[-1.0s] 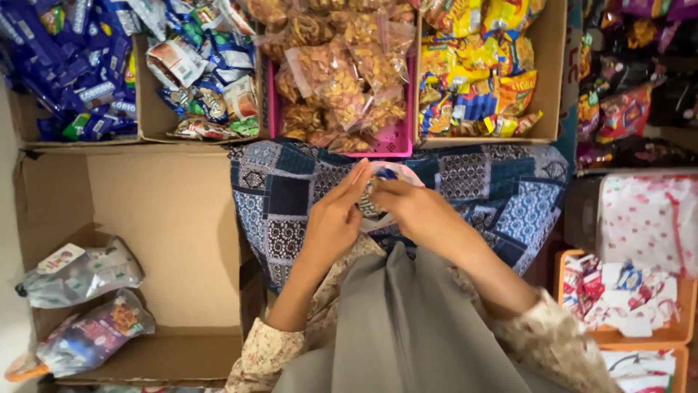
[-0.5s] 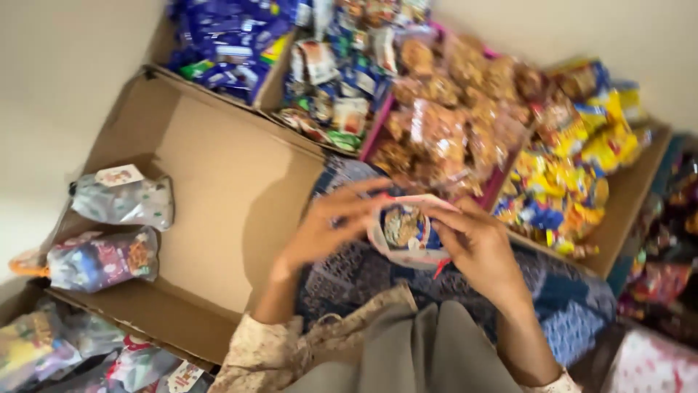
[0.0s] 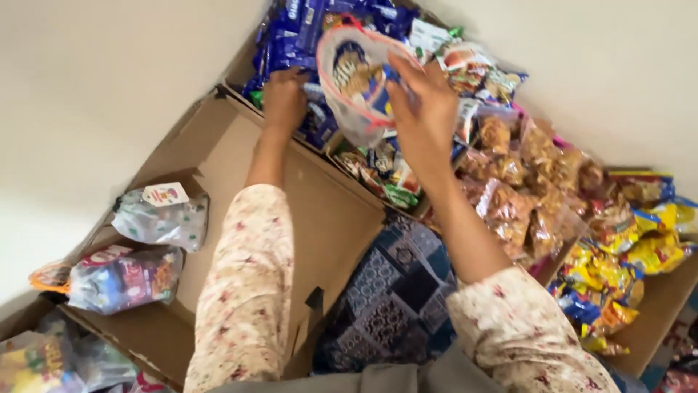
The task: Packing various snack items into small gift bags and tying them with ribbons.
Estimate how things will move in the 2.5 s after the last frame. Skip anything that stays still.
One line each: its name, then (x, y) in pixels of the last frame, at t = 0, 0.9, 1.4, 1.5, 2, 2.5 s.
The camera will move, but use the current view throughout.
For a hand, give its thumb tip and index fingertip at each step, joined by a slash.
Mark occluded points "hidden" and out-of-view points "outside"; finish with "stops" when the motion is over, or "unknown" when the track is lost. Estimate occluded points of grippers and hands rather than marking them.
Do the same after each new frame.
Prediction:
translucent drawstring gift bag with snacks: (360, 83) (448, 259) outside outside outside outside
small blue cookie packet: hidden (392, 257) outside outside outside outside
left hand: (298, 94)/(308, 78) (397, 289)/(383, 249) outside/(460, 391) outside outside outside
right hand: (390, 84)/(389, 55) (463, 268)/(475, 244) outside outside outside outside

